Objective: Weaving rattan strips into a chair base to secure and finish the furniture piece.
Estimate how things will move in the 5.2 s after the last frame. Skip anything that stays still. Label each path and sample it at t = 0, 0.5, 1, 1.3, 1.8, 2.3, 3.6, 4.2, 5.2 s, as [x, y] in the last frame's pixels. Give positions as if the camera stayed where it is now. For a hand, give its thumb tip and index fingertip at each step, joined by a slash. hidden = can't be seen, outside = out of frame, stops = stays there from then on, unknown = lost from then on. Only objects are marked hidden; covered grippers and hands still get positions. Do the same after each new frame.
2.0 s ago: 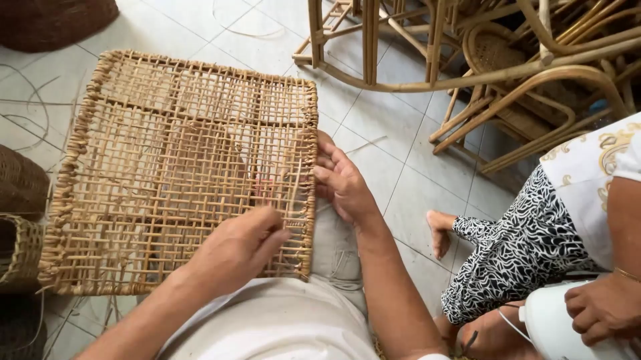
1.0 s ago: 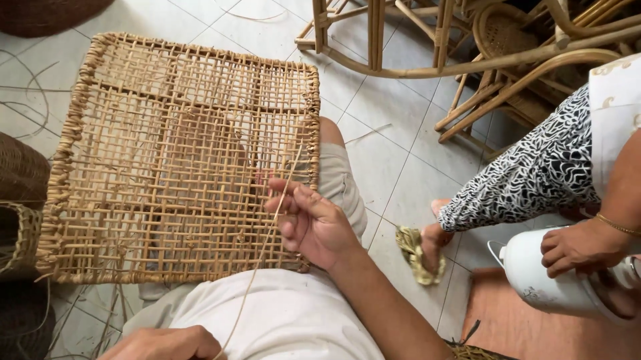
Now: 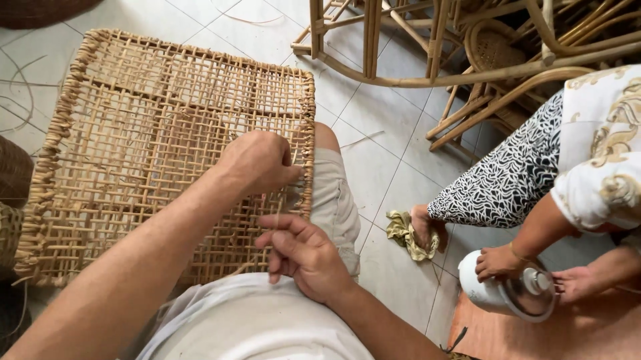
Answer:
long thin rattan strip: [272, 235] [282, 194] [247, 218] [242, 246] [281, 159] [294, 167] [247, 255] [272, 290] [369, 261]
left hand: [292, 174]/[282, 169] [283, 161]/[277, 174] [281, 162]/[285, 170] [287, 176]/[290, 181] [253, 160]/[260, 156] [300, 170]/[295, 179] [240, 280]/[234, 274] outside [248, 334]/[250, 333]
right hand: [277, 238]/[263, 219] [300, 216]/[290, 197] [291, 160]/[292, 146] [294, 158]/[291, 146] [295, 168]/[292, 156] [296, 173]/[290, 156] [277, 244]/[247, 246] [280, 262]/[273, 273] [310, 295]/[279, 306]

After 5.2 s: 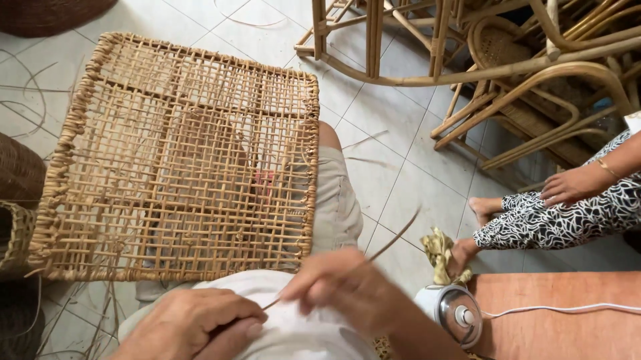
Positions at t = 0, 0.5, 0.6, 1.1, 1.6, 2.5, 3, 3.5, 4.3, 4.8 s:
long thin rattan strip: [376, 256] [386, 203] [358, 174] [358, 159] [365, 179] [393, 248] [395, 247] [278, 238] [342, 251] [353, 279]
left hand: [255, 327]/[257, 327] [253, 299]/[255, 300] [255, 291]/[258, 290] [270, 241]/[269, 257] [196, 285]/[211, 293] [278, 272]/[282, 272] [187, 277]/[201, 268] [254, 234]/[265, 220] [288, 149]/[292, 150] [281, 150]/[286, 155]
right hand: [317, 289]/[286, 299] [278, 298]/[255, 295] [313, 231]/[298, 243] [317, 216]/[288, 187] [586, 110]/[559, 73] [309, 272]/[286, 266] [539, 251]/[489, 237] [312, 281]/[294, 262] [326, 164]/[333, 137] [320, 145]/[309, 137]

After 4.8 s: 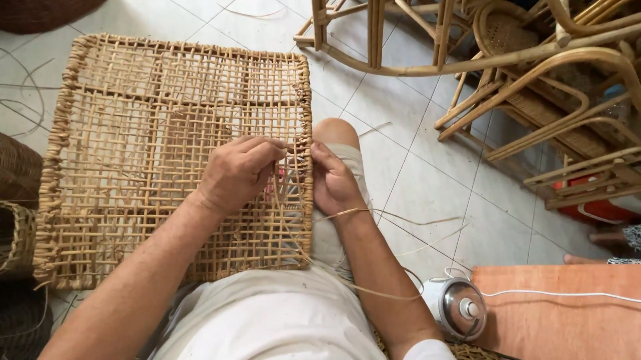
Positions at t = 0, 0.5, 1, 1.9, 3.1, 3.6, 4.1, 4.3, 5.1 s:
square woven rattan chair base: [180, 158] [181, 160] [178, 161] [181, 166] [180, 175] [181, 156] stops
long thin rattan strip: [351, 286] [357, 291] [357, 296] [357, 292] [347, 262] [348, 219] [336, 178] [341, 166] [335, 147]
left hand: [274, 154]/[279, 159] [274, 160]/[281, 165] [273, 162]/[278, 170] [271, 159]/[279, 167] [270, 156]/[274, 159] [277, 142]/[283, 142] [277, 138]/[278, 134] [283, 135]/[287, 134] [270, 134]/[277, 119]
right hand: [315, 146]/[304, 138] [310, 154]/[302, 137] [310, 154]/[302, 139] [306, 154]/[297, 139] [303, 159]/[295, 145] [307, 153]/[302, 137] [302, 159]/[295, 144] [296, 155]/[291, 144] [295, 156]/[288, 143]

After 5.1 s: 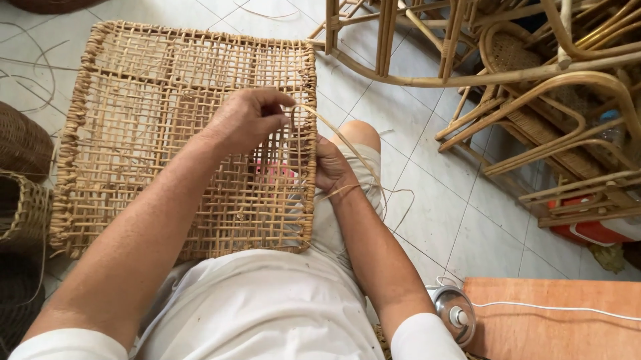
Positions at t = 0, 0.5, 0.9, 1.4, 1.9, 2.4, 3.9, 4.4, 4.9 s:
long thin rattan strip: [346, 142] [351, 150] [332, 198] [333, 189] [329, 208] [328, 183] [347, 84] [338, 87] [343, 113]
left hand: [283, 123]/[291, 109] [297, 122]/[301, 113] [280, 128]/[283, 123] [282, 144]/[284, 138] [288, 146]/[287, 146] [295, 142]/[286, 143] [279, 174]/[285, 166] [283, 174]/[287, 156] [280, 213]/[292, 191]
right hand: [303, 149]/[298, 135] [304, 145]/[298, 132] [303, 144]/[298, 132] [304, 143]/[298, 132] [302, 143]/[300, 133] [306, 145]/[308, 138] [309, 135]/[302, 123] stops

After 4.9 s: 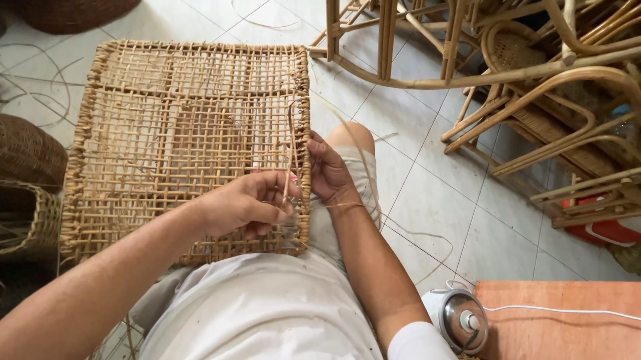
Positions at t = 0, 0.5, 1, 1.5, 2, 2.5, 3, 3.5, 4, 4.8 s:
square woven rattan chair base: [192, 148] [193, 150] [193, 151] [194, 152] [177, 155] [171, 152] [171, 155] [172, 155] [173, 158] [180, 156]
long thin rattan strip: [339, 118] [346, 128] [348, 133] [346, 127] [348, 130] [341, 147] [341, 146] [342, 148] [342, 150] [340, 143]
left hand: [281, 219]/[293, 197] [289, 198]/[287, 190] [280, 146]/[277, 143] [288, 159]/[284, 153] [282, 162]/[283, 153] [280, 173]/[275, 167] [277, 173]/[278, 163] [281, 178]/[280, 167] [279, 176]/[279, 171] [285, 158]/[282, 156]
right hand: [310, 143]/[305, 133] [309, 144]/[303, 134] [316, 144]/[308, 133] [299, 156]/[300, 142] [289, 172]/[287, 168] [296, 177]/[299, 174] [287, 166]/[286, 171] [297, 153]/[299, 154] [298, 152]/[298, 155] [306, 152]/[294, 151]

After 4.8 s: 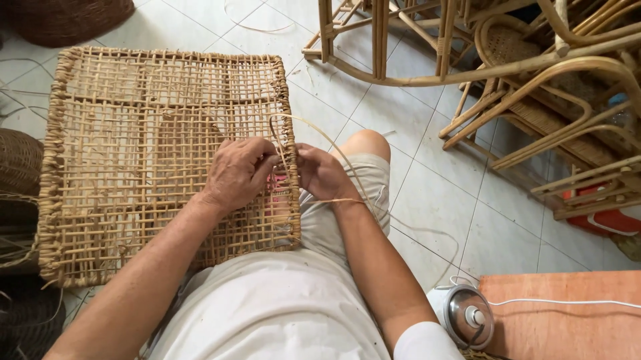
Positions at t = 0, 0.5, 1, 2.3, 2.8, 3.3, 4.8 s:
long thin rattan strip: [330, 142] [283, 158] [275, 234] [297, 179] [296, 177] hidden [212, 252]
left hand: [276, 159]/[273, 156] [277, 189]/[279, 188] [83, 176]/[88, 147] [183, 187]/[198, 146] [270, 189]/[276, 210] unknown
right hand: [297, 152]/[286, 151] [291, 153]/[287, 158] [287, 162]/[283, 161] [290, 157]/[283, 159] [288, 153]/[282, 158] [289, 155]/[284, 157] [285, 150]/[283, 141]

